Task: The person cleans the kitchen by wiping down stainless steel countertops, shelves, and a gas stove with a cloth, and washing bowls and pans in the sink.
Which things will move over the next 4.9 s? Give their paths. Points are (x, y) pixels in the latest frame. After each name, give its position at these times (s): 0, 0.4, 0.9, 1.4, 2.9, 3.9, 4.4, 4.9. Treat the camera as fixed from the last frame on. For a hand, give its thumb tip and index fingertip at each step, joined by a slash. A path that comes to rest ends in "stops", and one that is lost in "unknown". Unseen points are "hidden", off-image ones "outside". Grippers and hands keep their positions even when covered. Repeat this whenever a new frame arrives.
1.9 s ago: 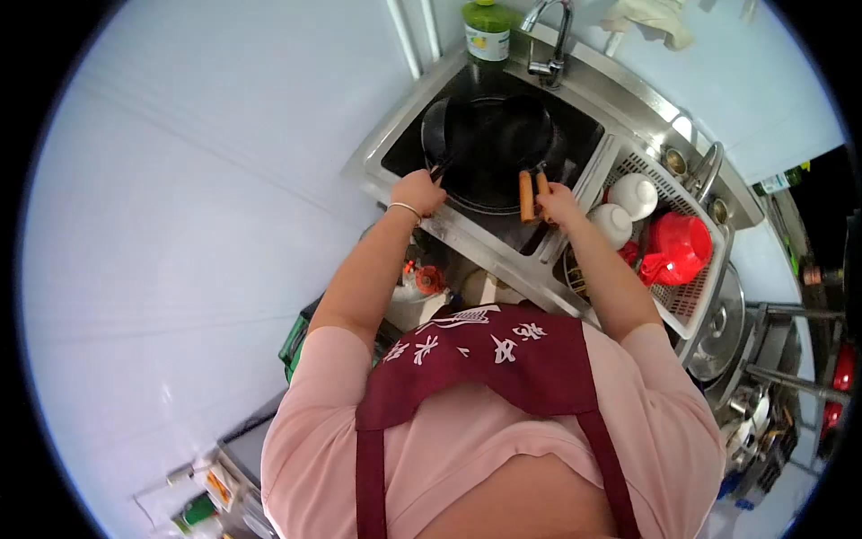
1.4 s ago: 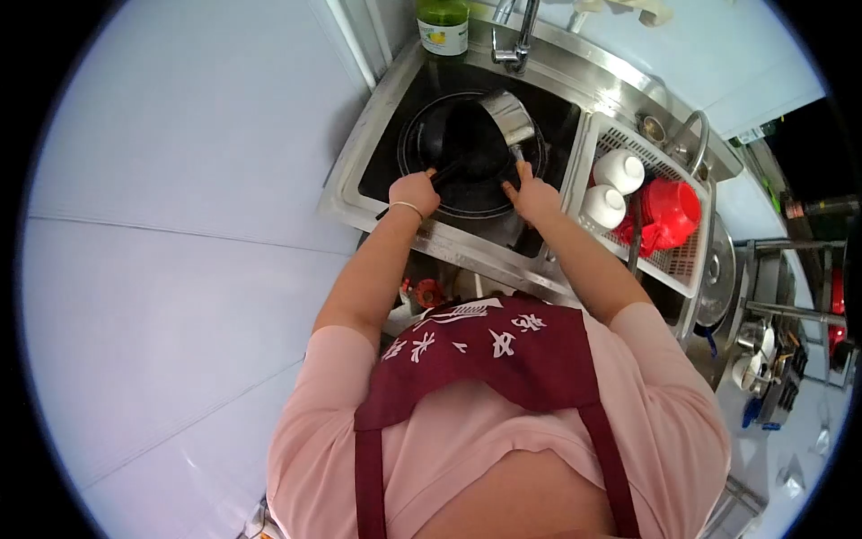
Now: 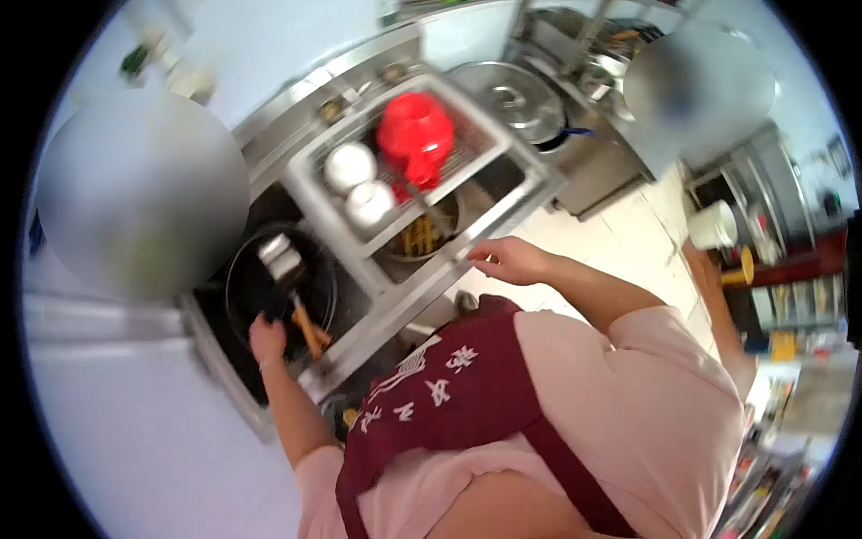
blue cleaning cloth: hidden (675, 109) (675, 109) (675, 109) (734, 167) (727, 97) (715, 67) (679, 9)
left hand: (276, 318)/(268, 311) (373, 243)/(369, 237) (582, 133)/(580, 132) (635, 119)/(631, 120) (730, 144)/(728, 143) (718, 82)/(717, 83) (712, 72)/(709, 72) (704, 98)/(700, 99)
right hand: (482, 262)/(476, 255) (603, 184)/(596, 184) (646, 181)/(640, 183) (683, 143)/(684, 136) (748, 159)/(743, 157) (735, 87)/(732, 87) (723, 59)/(720, 58) (686, 6)/(685, 5)

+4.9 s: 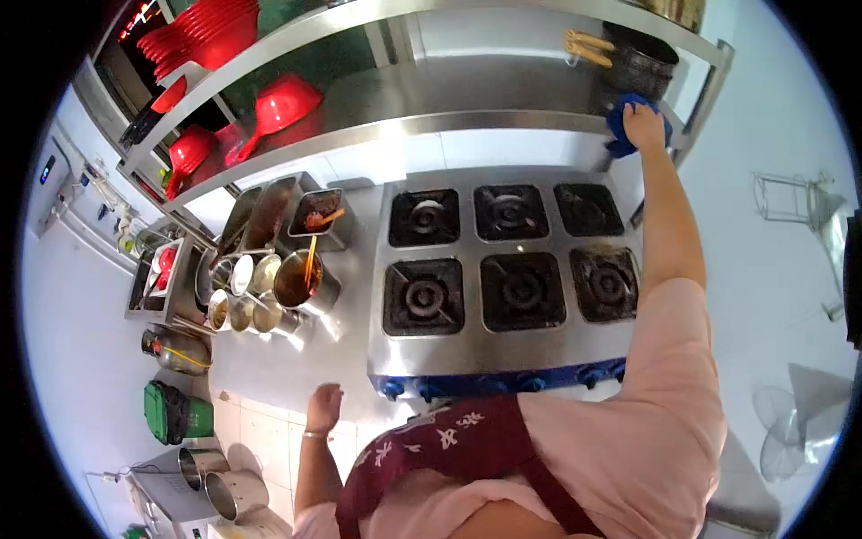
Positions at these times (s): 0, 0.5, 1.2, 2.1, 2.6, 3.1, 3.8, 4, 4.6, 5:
blue cleaning cloth: (629, 124) (475, 112) (583, 120) (328, 135) (550, 108) (545, 92) (550, 85) (536, 80) (358, 111) (552, 97)
left hand: (338, 390)/(336, 386) (325, 351)/(327, 352) (292, 371)/(293, 370) (281, 175)/(275, 159) (318, 127)/(301, 107) (320, 126)/(315, 104) (319, 126)/(315, 107) (317, 126)/(313, 107) (318, 127)/(306, 107) (319, 127)/(306, 109)
right hand: (624, 103)/(638, 104) (408, 118)/(409, 115) (575, 128)/(579, 99) (304, 157)/(283, 146) (548, 110)/(553, 93) (507, 75)/(518, 70) (528, 71)/(539, 69) (508, 62)/(519, 64) (322, 124)/(313, 121) (540, 88)/(537, 79)

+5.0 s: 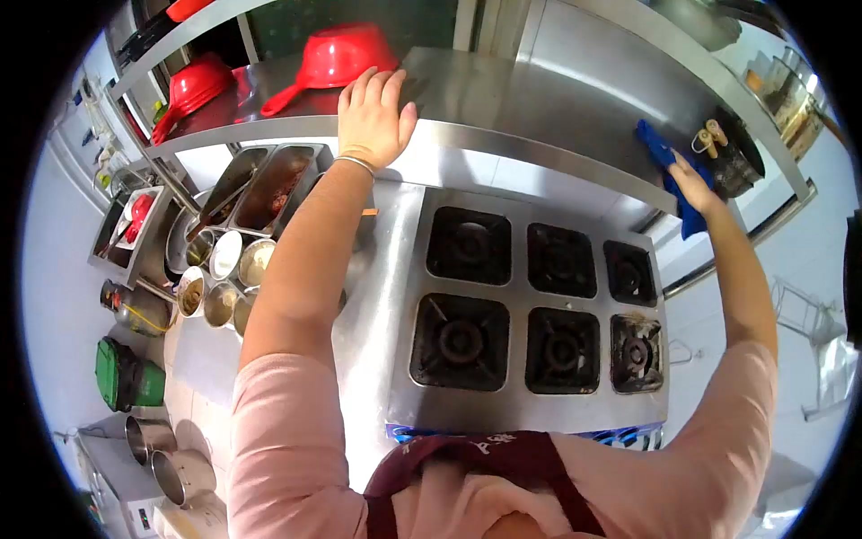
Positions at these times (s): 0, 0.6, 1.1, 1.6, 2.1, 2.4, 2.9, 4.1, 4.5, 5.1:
blue cleaning cloth: (675, 177) (517, 128) (736, 230) (711, 298) (534, 117) (426, 91) hidden (271, 97) (330, 118) (673, 411)
red plastic scoop with handle: (345, 57) (345, 57) (345, 57) (346, 57) (353, 56) (319, 48) (216, 75) (217, 80) (271, 61) (316, 63)
left hand: (411, 104)/(401, 71) (411, 105)/(405, 73) (408, 106)/(403, 78) (296, 91)/(275, 77) (299, 98)/(287, 97) (232, 101)/(235, 100) (154, 143)/(159, 139) (166, 134)/(172, 134) (219, 105)/(219, 107) (286, 92)/(271, 93)
right hand: (665, 161)/(657, 146) (509, 138)/(492, 112) (734, 230)/(739, 217) (733, 242)/(728, 234) (514, 107)/(528, 93) (413, 92)/(415, 74) (195, 114)/(198, 103) (248, 119)/(240, 108) (352, 132)/(327, 138) (697, 370)/(695, 352)

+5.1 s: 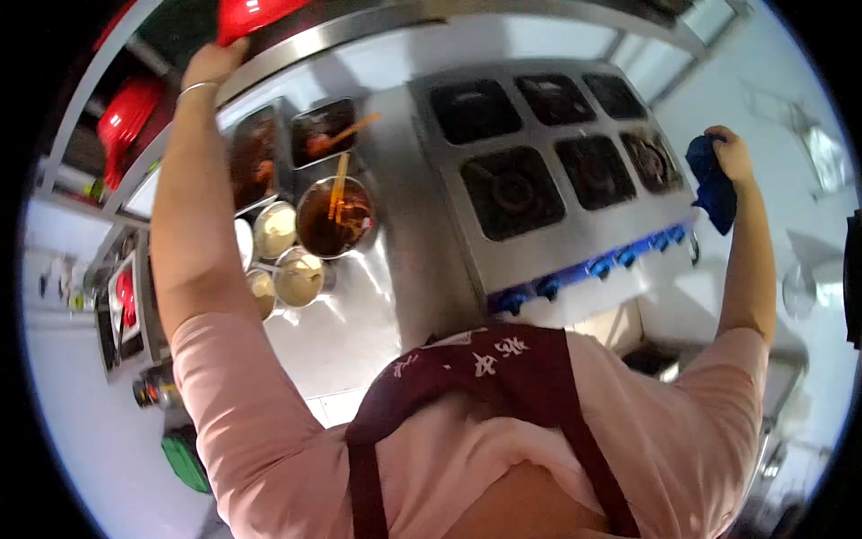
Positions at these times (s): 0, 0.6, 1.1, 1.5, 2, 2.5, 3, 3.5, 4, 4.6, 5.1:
blue cleaning cloth: (711, 182) (525, 263) (668, 204) (698, 231) (500, 271) (502, 284) (626, 226) (708, 222) (732, 201) (701, 206) (638, 217)
red plastic scoop with handle: (257, 12) (238, 18) stops
left hand: (245, 40)/(223, 56) (492, 184)/(486, 161) (484, 274)/(475, 259) (461, 317)/(453, 309) (441, 361)/(436, 355) (437, 380)/(433, 375) (461, 345)/(459, 339) (488, 301)/(481, 294) (699, 245)/(696, 223) (688, 223)/(681, 216) (571, 286)/(564, 280)
right hand: (715, 143)/(706, 131) (527, 286)/(510, 278) (679, 222)/(675, 207) (704, 208)/(701, 198) (528, 285)/(507, 274) (495, 292)/(474, 290) (648, 227)/(639, 213) (741, 200)/(734, 200) (765, 180)/(754, 166) (703, 209)/(706, 189) (639, 239)/(630, 220)

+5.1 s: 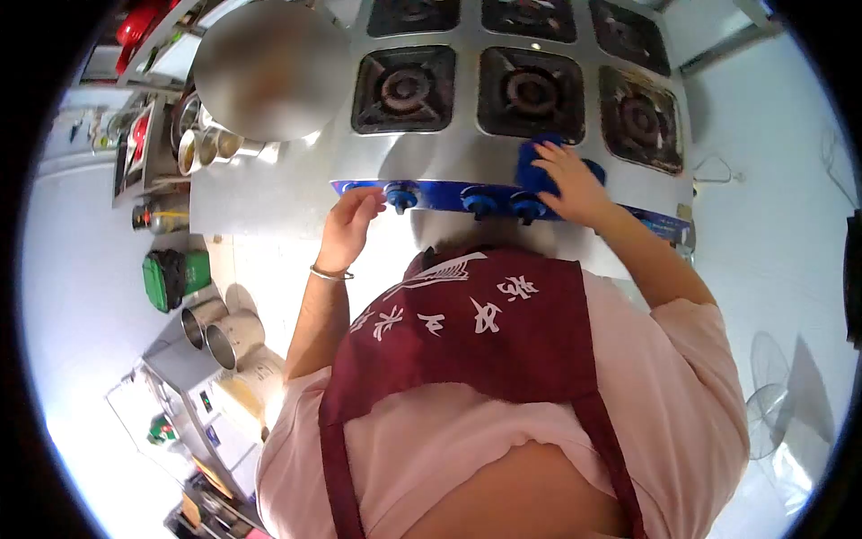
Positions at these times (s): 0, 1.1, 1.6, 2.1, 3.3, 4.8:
blue cleaning cloth: (554, 166) (420, 163) (391, 171) (452, 101) (451, 12) (359, 158)
left hand: (372, 199)/(379, 193) (317, 210)/(323, 204) (296, 217)/(300, 210) (345, 182)/(323, 158) (344, 182)/(322, 155) (247, 196)/(255, 176)
right hand: (545, 195)/(537, 165) (427, 186)/(409, 160) (408, 186)/(398, 158) (460, 98)/(460, 89) (463, 20)/(455, 9) (426, 118)/(403, 113)

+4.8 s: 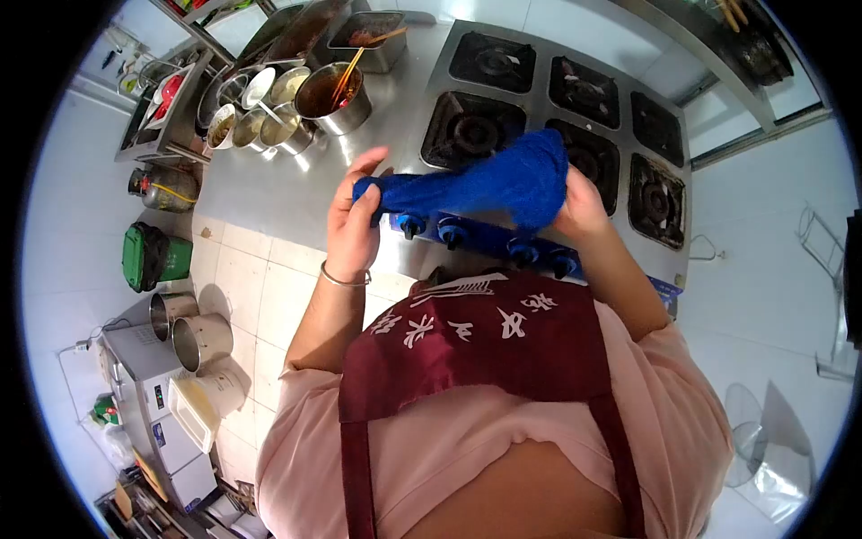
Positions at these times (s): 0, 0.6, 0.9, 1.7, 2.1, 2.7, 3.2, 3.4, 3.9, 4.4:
blue cleaning cloth: (492, 186) (512, 177) (582, 94) (744, 224) (619, 129) (644, 155) (645, 127) (624, 131) (624, 195) (622, 208)
left hand: (367, 181)/(376, 165) (480, 198)/(494, 190) (407, 199)/(389, 173) (415, 206)/(391, 183) (417, 206)/(395, 183) (413, 207)/(393, 183) (415, 206)/(394, 182) (418, 206)/(395, 183) (417, 204)/(396, 182) (420, 202)/(404, 186)
right hand: (546, 172)/(526, 161) (517, 185)/(529, 149) (580, 106)/(583, 89) (719, 197)/(720, 195) (637, 141)/(629, 123) (665, 161)/(657, 150) (650, 130)/(652, 115) (627, 139)/(628, 130) (622, 185)/(627, 184) (621, 196)/(629, 193)

